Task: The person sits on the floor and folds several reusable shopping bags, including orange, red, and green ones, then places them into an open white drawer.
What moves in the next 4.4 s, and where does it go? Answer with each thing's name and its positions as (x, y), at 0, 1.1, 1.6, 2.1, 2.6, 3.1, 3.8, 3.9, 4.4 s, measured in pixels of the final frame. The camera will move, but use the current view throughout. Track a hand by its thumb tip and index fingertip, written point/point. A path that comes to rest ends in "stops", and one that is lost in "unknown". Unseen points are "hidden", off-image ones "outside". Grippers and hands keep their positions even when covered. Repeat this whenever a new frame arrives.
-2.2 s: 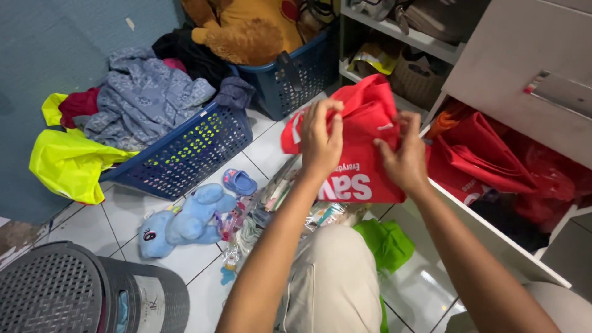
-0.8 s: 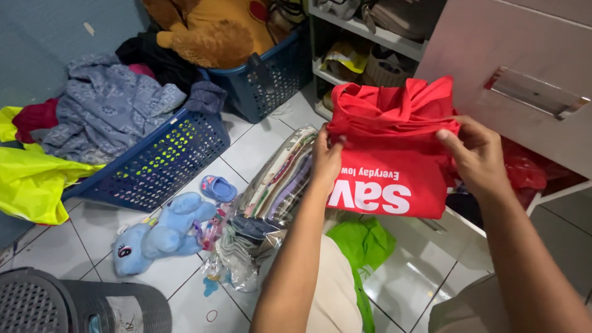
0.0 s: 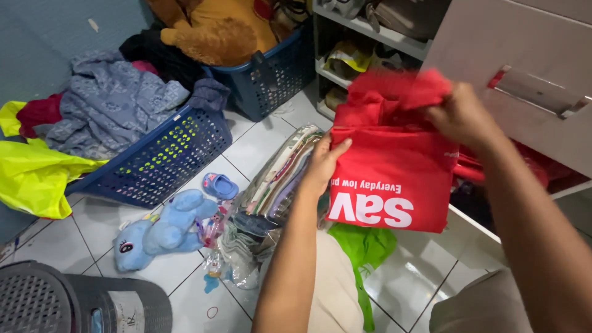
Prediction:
red shopping bag with white lettering: (393, 157) (385, 168) (394, 166) (394, 169) (390, 167) (382, 148) (397, 141) (398, 143) (397, 148)
left hand: (350, 141)/(349, 133) (346, 144)/(340, 136) (350, 136)/(341, 141) (339, 90)/(373, 113) (365, 135)/(356, 115) (350, 127)/(342, 119) (349, 138)/(346, 128) (346, 140)/(345, 122) (339, 134)/(354, 136)
right hand: (430, 105)/(425, 109) (412, 175)/(397, 143) (461, 158)/(441, 146) (434, 154)/(424, 147) (414, 133)/(417, 137) (415, 139)/(416, 124) (431, 154)/(424, 137) (433, 154)/(427, 136) (446, 141)/(441, 139)

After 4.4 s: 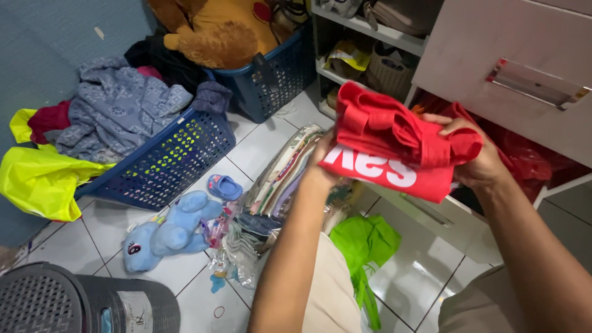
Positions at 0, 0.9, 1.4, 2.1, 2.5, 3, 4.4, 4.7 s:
red shopping bag with white lettering: (398, 143) (368, 127) (367, 127) (367, 125) (344, 121) (358, 122) (491, 133) (475, 182)
second red shopping bag: (472, 120) (472, 120) (472, 120) (470, 142) (474, 149) (468, 168) (506, 206) hidden
left hand: (339, 131)/(354, 133) (348, 139)/(345, 131) (371, 128)/(351, 116) (358, 116)/(337, 116) (335, 113)/(312, 117) (349, 113)/(328, 122) (445, 138)/(423, 121) (444, 160)/(430, 142)
right hand: (447, 135)/(442, 133) (390, 167)/(379, 141) (382, 192)/(371, 151) (460, 178)/(487, 115) (526, 145)/(532, 141) (515, 198)/(518, 186) (554, 160)/outside (516, 169)/(542, 114)

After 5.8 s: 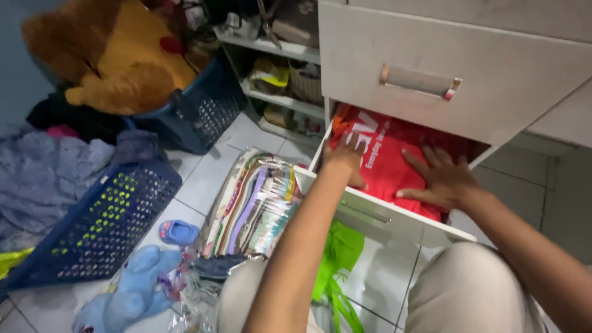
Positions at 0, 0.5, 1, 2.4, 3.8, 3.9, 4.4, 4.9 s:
red shopping bag with white lettering: (393, 159) (392, 159) (372, 155) stops
green shopping bag: (342, 252) (342, 252) (342, 252) (314, 254) (200, 149) (219, 159) (217, 152) (220, 152)
left hand: (365, 188)/(363, 143) (368, 175)/(364, 142) (318, 162)/(313, 145) (286, 231)/(274, 215) (175, 170)/(162, 155) (201, 182)/(173, 163) (205, 188)/(202, 163) (173, 197)/(182, 191)
right hand: (397, 194)/(403, 152) (398, 179)/(401, 148) (333, 223)/(326, 231) (293, 226)/(299, 226) (259, 119)/(249, 109) (277, 136)/(270, 134) (271, 128)/(269, 119) (305, 116)/(301, 113)

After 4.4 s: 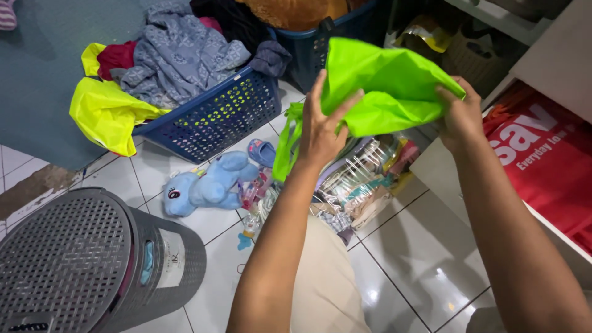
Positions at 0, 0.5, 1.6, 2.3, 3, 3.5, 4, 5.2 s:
green shopping bag: (384, 88) (377, 90) (368, 87) (299, 135) (337, 90) (341, 102) (334, 103) (339, 97)
left hand: (341, 119)/(360, 93) (310, 115)/(322, 113) (270, 131)/(269, 120) (228, 128)/(217, 134) (222, 136)/(229, 124) (238, 125)/(239, 117) (235, 111)/(230, 109) (233, 93)/(225, 89)
right hand: (430, 88)/(433, 78) (464, 91)/(462, 86) (469, 82)/(474, 75) (388, 106)/(384, 115) (444, 28)/(444, 43) (449, 82)/(446, 85) (432, 114)/(437, 87) (438, 115)/(462, 84)

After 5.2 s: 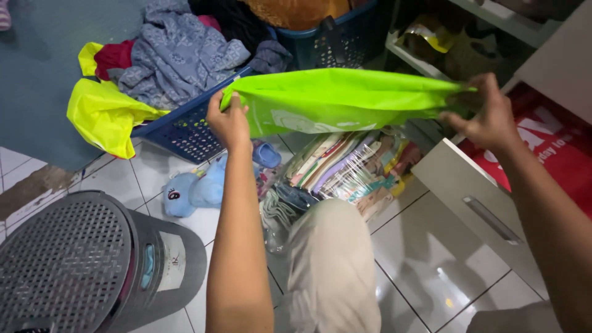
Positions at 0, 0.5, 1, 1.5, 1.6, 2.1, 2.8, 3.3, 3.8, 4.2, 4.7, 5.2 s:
green shopping bag: (342, 100) (366, 87) (398, 42) (509, 69) (522, 77) (470, 132) (461, 66) (514, 85) (522, 100) (565, 147) (573, 157) outside
left hand: (234, 95)/(226, 90) (268, 53)/(265, 44) (412, 34)/outside (368, 91)/(349, 68) (372, 98)/(364, 86) (352, 104)/(359, 94) (340, 95)/(349, 82) (499, 157)/(442, 125) (434, 138)/(426, 108) (563, 185)/(589, 119) (550, 198)/(543, 146) (531, 120)/(461, 82)
right hand: (442, 117)/(466, 87) (494, 116)/(497, 106) (452, 68)/(457, 50) outside outside (521, 181)/(567, 116) (583, 29)/(576, 26) outside outside outside outside outside

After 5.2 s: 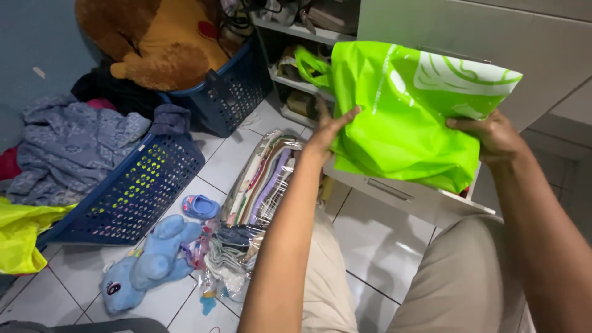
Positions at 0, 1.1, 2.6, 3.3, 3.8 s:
green shopping bag: (412, 116) (409, 133) (404, 144) (425, 131) (417, 134)
left hand: (357, 109)/(316, 94) (325, 86)/(331, 80) (390, 149)/(394, 137) (422, 165)/(430, 121) (381, 188)/(408, 147)
right hand: (448, 125)/(443, 100) (456, 120)/(453, 113) (472, 137)/(442, 140) (402, 171)/(382, 149) (421, 196)/(407, 164)

